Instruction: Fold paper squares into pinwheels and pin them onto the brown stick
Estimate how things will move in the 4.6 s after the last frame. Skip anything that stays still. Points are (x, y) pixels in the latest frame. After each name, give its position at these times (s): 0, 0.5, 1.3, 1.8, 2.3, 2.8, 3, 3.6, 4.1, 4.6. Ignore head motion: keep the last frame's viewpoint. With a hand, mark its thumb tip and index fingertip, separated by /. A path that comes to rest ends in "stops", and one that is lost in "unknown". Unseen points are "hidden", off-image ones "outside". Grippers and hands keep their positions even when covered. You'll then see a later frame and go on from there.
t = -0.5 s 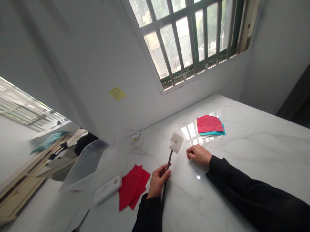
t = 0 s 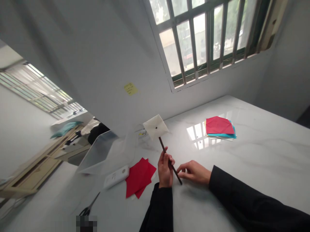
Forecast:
brown stick: (170, 162) (177, 151) (176, 153) (176, 151) (176, 150) (176, 150) (176, 149) (173, 151) (184, 151) (182, 149)
white paper pinwheel: (156, 128) (171, 114) (169, 118) (169, 117) (167, 116) (166, 114) (167, 115) (166, 115) (204, 122) (200, 120)
small metal pin: (156, 128) (171, 114) (170, 118) (170, 117) (167, 115) (166, 115) (166, 115) (166, 115) (205, 122) (200, 120)
left hand: (167, 154)/(166, 147) (182, 157)/(180, 152) (183, 159)/(183, 155) (182, 159)/(183, 155) (180, 160)/(182, 157) (180, 162)/(183, 158) (180, 162)/(182, 158) (178, 160)/(178, 156) (182, 161)/(183, 158) (180, 160)/(181, 157)
right hand: (180, 175)/(177, 175) (183, 164)/(179, 164) (183, 163)/(184, 166) (182, 163)/(183, 166) (180, 167)/(183, 168) (180, 170)/(185, 170) (180, 170)/(184, 171) (180, 166)/(182, 167) (207, 135)/(210, 128) (207, 134)/(207, 126)

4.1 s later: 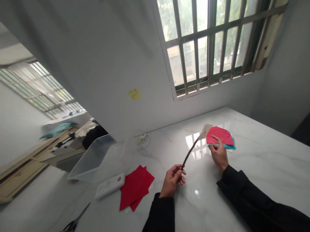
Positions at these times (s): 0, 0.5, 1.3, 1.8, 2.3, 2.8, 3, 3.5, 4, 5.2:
brown stick: (186, 159) (184, 158) (193, 156) (190, 204) (195, 212) (199, 220) (192, 225) (196, 223) stops
white paper pinwheel: (205, 131) (202, 129) (207, 128) (174, 154) (172, 163) (178, 170) (180, 171) (181, 166) (181, 167) (183, 174)
small metal pin: (206, 131) (202, 129) (186, 143) (175, 153) (172, 163) (177, 169) (179, 169) (181, 164) (181, 166) hidden
left hand: (183, 171)/(184, 167) (181, 169)/(182, 166) (189, 176)/(186, 173) (165, 163)/(165, 157) (170, 164)/(171, 157) (175, 167)/(178, 164) (177, 168)/(180, 164) (177, 166)/(178, 162) (179, 167)/(179, 164) (185, 168)/(185, 167)
right hand: (209, 144)/(211, 137) (209, 144)/(209, 135) (185, 168)/(184, 170) (188, 209)/(195, 209) (198, 228)/(204, 227) (183, 174)/(184, 180) (183, 172)/(184, 174) (186, 167)/(186, 167) (186, 168)/(186, 169) (186, 171)/(183, 169)

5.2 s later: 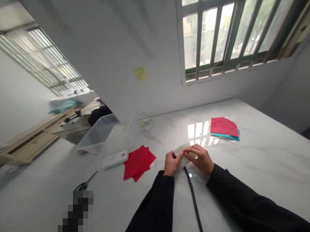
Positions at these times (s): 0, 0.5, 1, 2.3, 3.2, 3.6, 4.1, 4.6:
white paper pinwheel: (183, 156) (183, 155) (183, 155) (181, 151) (181, 151) (184, 148) stops
left hand: (185, 151)/(185, 151) (185, 152)/(184, 154) (185, 152)/(184, 152) (179, 149)/(178, 148) (179, 148)/(178, 147) (182, 150)/(173, 142) (178, 148)/(169, 141) (181, 150)/(179, 147)
right hand: (186, 154)/(183, 152) (187, 154)/(186, 155) (187, 154)/(185, 154) (201, 142)/(199, 142) (199, 140)/(196, 139) (189, 148)/(191, 148) (188, 149)/(191, 147) (191, 146)/(192, 144)

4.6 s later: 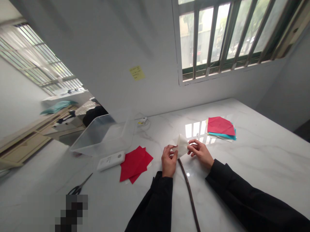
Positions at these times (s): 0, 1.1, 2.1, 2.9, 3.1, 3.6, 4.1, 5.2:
white paper pinwheel: (181, 146) (181, 150) (185, 151) (190, 150) (198, 137) (215, 126) (220, 126) (220, 126)
left hand: (178, 150)/(176, 148) (179, 160)/(177, 141) (183, 157)/(180, 144) (178, 154)/(175, 143) (176, 152)/(174, 142) (175, 151)/(175, 145) (176, 152)/(178, 148) (139, 161)/(142, 159)
right hand: (188, 146)/(189, 144) (185, 152)/(182, 146) (189, 143)/(187, 145) unknown

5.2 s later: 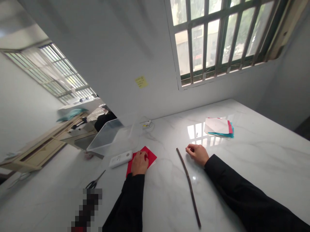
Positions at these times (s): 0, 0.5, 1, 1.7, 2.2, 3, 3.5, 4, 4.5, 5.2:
red paper square: (140, 161) (155, 145) (179, 151) (182, 150) (181, 153) (182, 156) (183, 157) (187, 148) (187, 144) (185, 149)
left hand: (145, 158)/(148, 157) (151, 142)/(146, 136) (170, 148)/(167, 147) (175, 150)/(177, 145) (178, 153)/(177, 147) (180, 154)/(179, 148) (181, 155)/(180, 148) (179, 153)/(176, 143) (182, 155)/(180, 153) (182, 155)/(178, 145)
right hand: (187, 148)/(188, 153) (186, 147)/(187, 152) (187, 145)/(186, 149) (187, 146)/(188, 146) (188, 144)/(185, 149) (183, 154)/(182, 154) (183, 154)/(183, 156) (187, 145)/(187, 148) (187, 146)/(187, 147) (185, 151)/(184, 151)

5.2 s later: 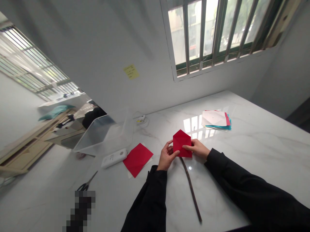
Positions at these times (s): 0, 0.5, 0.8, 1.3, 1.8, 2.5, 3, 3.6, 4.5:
red paper square: (182, 144) (180, 144) (181, 145) (180, 146) (180, 146) (180, 149) (181, 154) (180, 153) (179, 153)
left hand: (180, 151)/(175, 140) (179, 149)/(176, 143) (179, 149)/(176, 143) (180, 150)/(177, 144) (179, 149)/(178, 145) (179, 150)/(173, 140) (175, 147)/(175, 150) (180, 151)/(175, 140) (180, 152)/(174, 139)
right hand: (182, 147)/(181, 146) (182, 145)/(182, 149) (182, 146)/(182, 149) (181, 148)/(181, 150) (181, 148)/(183, 152) (181, 154)/(180, 154) (183, 155)/(183, 157) (181, 155)/(182, 156) (180, 152)/(177, 151)

